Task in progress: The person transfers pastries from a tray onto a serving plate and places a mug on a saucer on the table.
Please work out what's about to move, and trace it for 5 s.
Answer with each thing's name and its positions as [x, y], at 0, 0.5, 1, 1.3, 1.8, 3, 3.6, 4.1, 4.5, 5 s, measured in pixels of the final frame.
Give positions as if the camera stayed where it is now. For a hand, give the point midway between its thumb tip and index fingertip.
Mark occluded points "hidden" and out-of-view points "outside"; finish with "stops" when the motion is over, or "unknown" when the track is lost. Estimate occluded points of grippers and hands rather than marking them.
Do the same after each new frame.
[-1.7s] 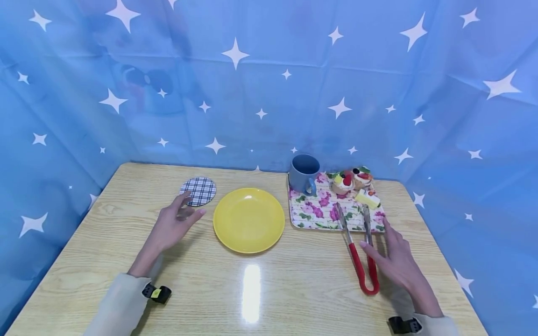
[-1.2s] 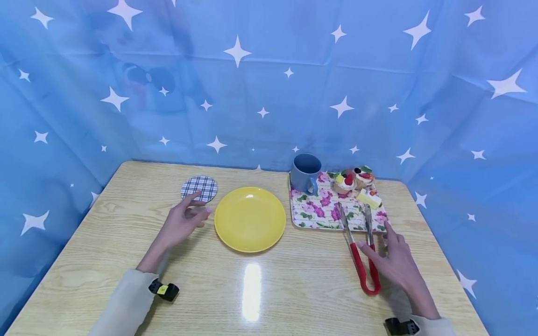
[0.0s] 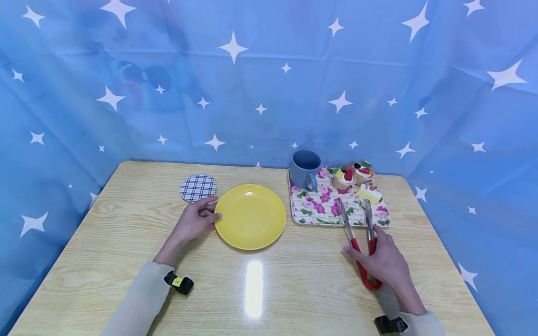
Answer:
metal tongs with red handles: [362, 240] [363, 240] [365, 238] [369, 234] [376, 228] [393, 219] [397, 218] [396, 218] stops
right hand: [369, 236] [369, 236] [370, 236] [373, 232] [380, 226] [397, 217] stops

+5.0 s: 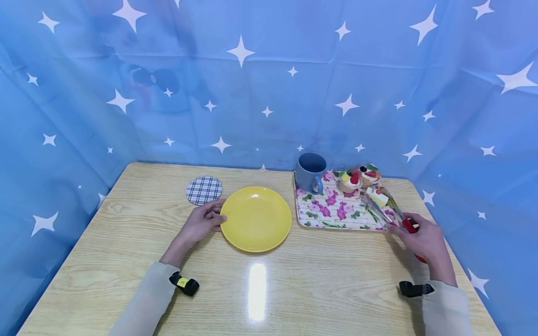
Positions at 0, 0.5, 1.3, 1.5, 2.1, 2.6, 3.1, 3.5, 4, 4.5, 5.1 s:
yellow cake slice: [378, 197] [378, 197] [379, 199] [379, 198] [379, 198] [380, 195] [381, 193] [380, 192] [377, 189] [373, 187] [367, 185]

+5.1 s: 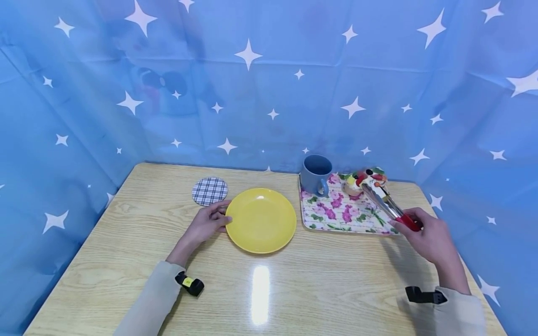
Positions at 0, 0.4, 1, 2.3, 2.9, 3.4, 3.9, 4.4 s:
metal tongs with red handles: [400, 217] [398, 216] [393, 214] [379, 210] [375, 209] [368, 208] [360, 208] [351, 207]
yellow cake slice: [373, 188] [371, 187] [365, 185] [349, 182] [343, 179] [334, 180] [326, 180] [317, 182]
right hand: [404, 219] [402, 219] [398, 218] [383, 214] [378, 214] [371, 213] [363, 212] [354, 211]

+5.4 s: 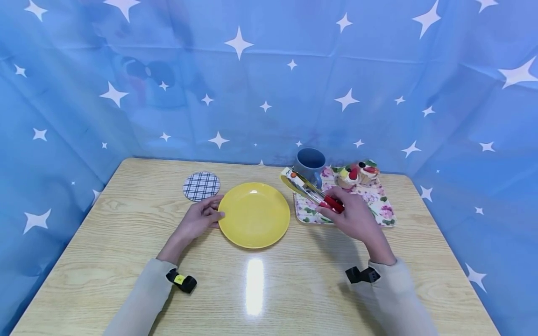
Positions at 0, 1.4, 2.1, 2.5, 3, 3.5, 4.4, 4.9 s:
metal tongs with red handles: [325, 201] [297, 205] [287, 209] [282, 209] [281, 210] [281, 213] [283, 211] [289, 208]
yellow cake slice: [292, 177] [264, 188] [255, 193] [251, 196] stops
right hand: [328, 204] [299, 210] [289, 213] [285, 214] [284, 215] [285, 218] [287, 215] [292, 211]

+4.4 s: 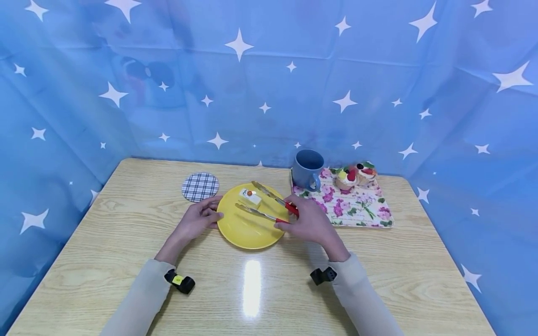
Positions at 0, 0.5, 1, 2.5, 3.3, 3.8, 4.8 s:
metal tongs with red handles: [282, 212] [288, 209] [295, 207] [331, 203] [348, 202] [359, 204] [370, 210]
right hand: [286, 216] [291, 212] [300, 208] [334, 203] [353, 202] [363, 204] [375, 210]

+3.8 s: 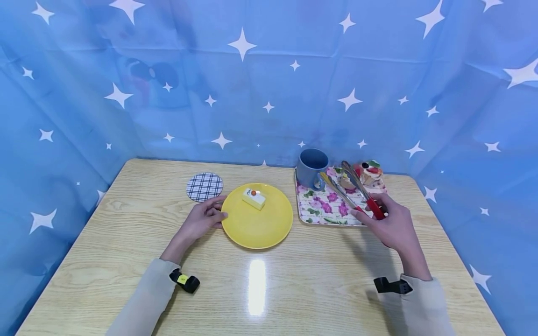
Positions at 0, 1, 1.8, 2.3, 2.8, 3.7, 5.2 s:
metal tongs with red handles: [364, 203] [375, 210] [383, 211] [381, 215] [377, 211] [372, 205] [373, 206]
right hand: [368, 204] [381, 210] [388, 211] [387, 215] [384, 212] [378, 204] [378, 206]

